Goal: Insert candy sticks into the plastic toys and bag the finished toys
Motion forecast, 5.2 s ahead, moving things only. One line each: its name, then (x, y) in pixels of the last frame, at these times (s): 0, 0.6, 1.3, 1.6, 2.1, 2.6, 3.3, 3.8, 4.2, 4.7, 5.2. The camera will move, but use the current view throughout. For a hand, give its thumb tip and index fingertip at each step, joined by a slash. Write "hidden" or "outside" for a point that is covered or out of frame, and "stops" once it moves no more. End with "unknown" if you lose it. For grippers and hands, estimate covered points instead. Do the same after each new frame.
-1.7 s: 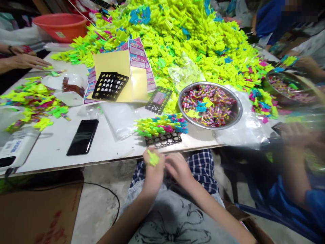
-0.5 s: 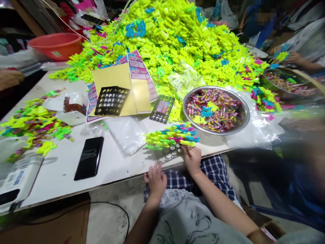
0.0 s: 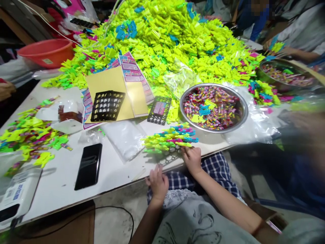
neon yellow plastic toy: (197, 119) (197, 119) (197, 119) (197, 119) (197, 119) (197, 119) (197, 119) (197, 119) (203, 113) (199, 165) (197, 181)
left hand: (161, 175)/(161, 167) (162, 177)/(160, 164) (184, 150)/(181, 149) (183, 148)/(182, 149) (183, 149)/(181, 150) (182, 149)/(180, 149) (181, 150)/(179, 150) (182, 168)/(184, 162) (189, 190)/(195, 185) (201, 176)/(191, 160) (198, 180)/(196, 180)
right hand: (183, 149)/(183, 150) (193, 152)/(191, 149) (191, 147)/(187, 152) (192, 147)/(186, 150) (192, 147)/(187, 150) (191, 146)/(188, 149) (189, 145)/(185, 146) (216, 131)/(209, 128) (209, 116)/(205, 115) (205, 163)/(194, 164) (194, 116)/(196, 113)

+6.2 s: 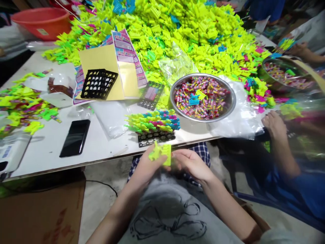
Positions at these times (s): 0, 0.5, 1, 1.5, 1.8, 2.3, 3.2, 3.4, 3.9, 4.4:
neon yellow plastic toy: (161, 153) (162, 156) (166, 159) (166, 162) (163, 160) (163, 153) (165, 145) (168, 140) (165, 138) (164, 136)
colorful candy stick: (175, 155) (176, 160) (182, 165) (184, 166) (180, 165) (172, 159) (176, 150) hidden hidden hidden
left hand: (168, 156)/(164, 148) (168, 158)/(166, 152) (173, 163)/(172, 159) (177, 164)/(172, 161) (172, 162)/(168, 158) (160, 155)/(158, 151) (144, 153)/(146, 143) (145, 156)/(147, 146) (145, 159)/(151, 150) (145, 159)/(151, 150)
right hand: (174, 155)/(169, 156) (176, 159)/(170, 161) (176, 167)/(171, 166) (177, 168)/(174, 170) (174, 166)/(171, 170) (171, 155)/(172, 166) (168, 151)/(166, 149) (165, 143)/(164, 141) (163, 139)/(161, 136) (162, 139)/(161, 137)

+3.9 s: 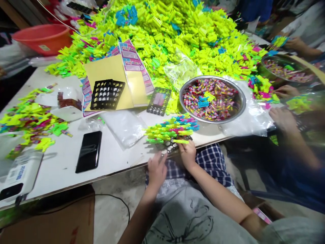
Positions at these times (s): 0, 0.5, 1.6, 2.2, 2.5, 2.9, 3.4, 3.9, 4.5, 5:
neon yellow plastic toy: (181, 142) (179, 140) (178, 135) (178, 135) hidden hidden hidden hidden hidden hidden
blue plastic toy: (203, 102) (203, 102) (203, 102) (203, 102) (203, 102) (203, 102) (203, 102) (199, 99) (179, 155) (192, 158)
colorful candy stick: hidden hidden hidden hidden hidden hidden hidden hidden (199, 168) (210, 160)
right hand: (179, 143)/(176, 141) (178, 143)/(176, 141) (178, 142)/(176, 144) (179, 143)/(176, 146) (179, 143)/(175, 146) (210, 120)/(204, 118) (204, 108)/(203, 108) (205, 99)/(208, 97) (197, 172)/(193, 166) (206, 162)/(199, 158)

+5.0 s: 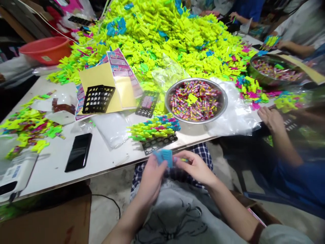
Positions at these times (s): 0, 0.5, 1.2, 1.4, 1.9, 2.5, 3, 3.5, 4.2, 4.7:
blue plastic toy: (164, 158) (168, 156) (164, 153) (164, 153) (164, 153) (167, 151) (164, 151) (164, 151) (166, 151) (161, 149)
colorful candy stick: (182, 160) (181, 160) (175, 160) (175, 163) (175, 162) (176, 158) (174, 159) (174, 162) (179, 159) (180, 158)
left hand: (168, 160)/(165, 153) (170, 158)/(169, 150) (166, 158)/(165, 167) (165, 158)/(164, 169) (167, 159)/(165, 171) (169, 155)/(164, 170) (165, 156)/(170, 166) (166, 156)/(167, 170) (170, 156)/(170, 172) (164, 153)/(164, 167)
right hand: (176, 162)/(173, 158) (177, 161)/(174, 158) (176, 163)/(171, 160) (174, 164)/(168, 161) (174, 164)/(169, 160) (176, 160)/(170, 156) (173, 164)/(167, 159) (174, 168)/(167, 161) (177, 162)/(170, 161) (177, 161)/(175, 154)

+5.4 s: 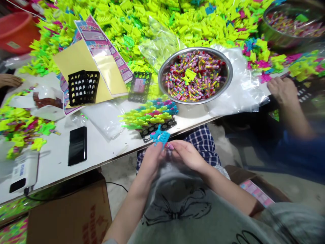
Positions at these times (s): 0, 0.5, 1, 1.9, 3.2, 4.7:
blue plastic toy: (160, 137) (166, 138) (167, 138) (169, 140) (173, 170) (171, 179)
colorful candy stick: (172, 146) (179, 150) (180, 150) (180, 151) (185, 178) (181, 186)
left hand: (164, 141)/(168, 146) (168, 144)/(166, 156) (169, 144)/(168, 157) (171, 146)/(168, 159) (178, 178)/(178, 178) (175, 185)/(170, 182)
right hand: (172, 143)/(165, 146) (173, 152)/(168, 155) (174, 152)/(169, 155) (175, 155)/(172, 153) (180, 182)/(181, 188) (178, 189)/(183, 195)

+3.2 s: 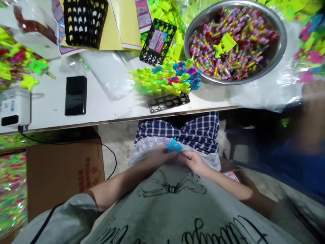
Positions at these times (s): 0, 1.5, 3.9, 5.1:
blue plastic toy: (174, 146) (169, 153) (164, 128) (171, 111)
colorful candy stick: (184, 155) (178, 160) hidden (248, 140)
left hand: (177, 153)/(177, 153) (172, 159)/(167, 155) (168, 129)/(163, 122) (178, 118)/(172, 108)
right hand: (179, 157)/(178, 162) (174, 162)/(177, 168) unknown

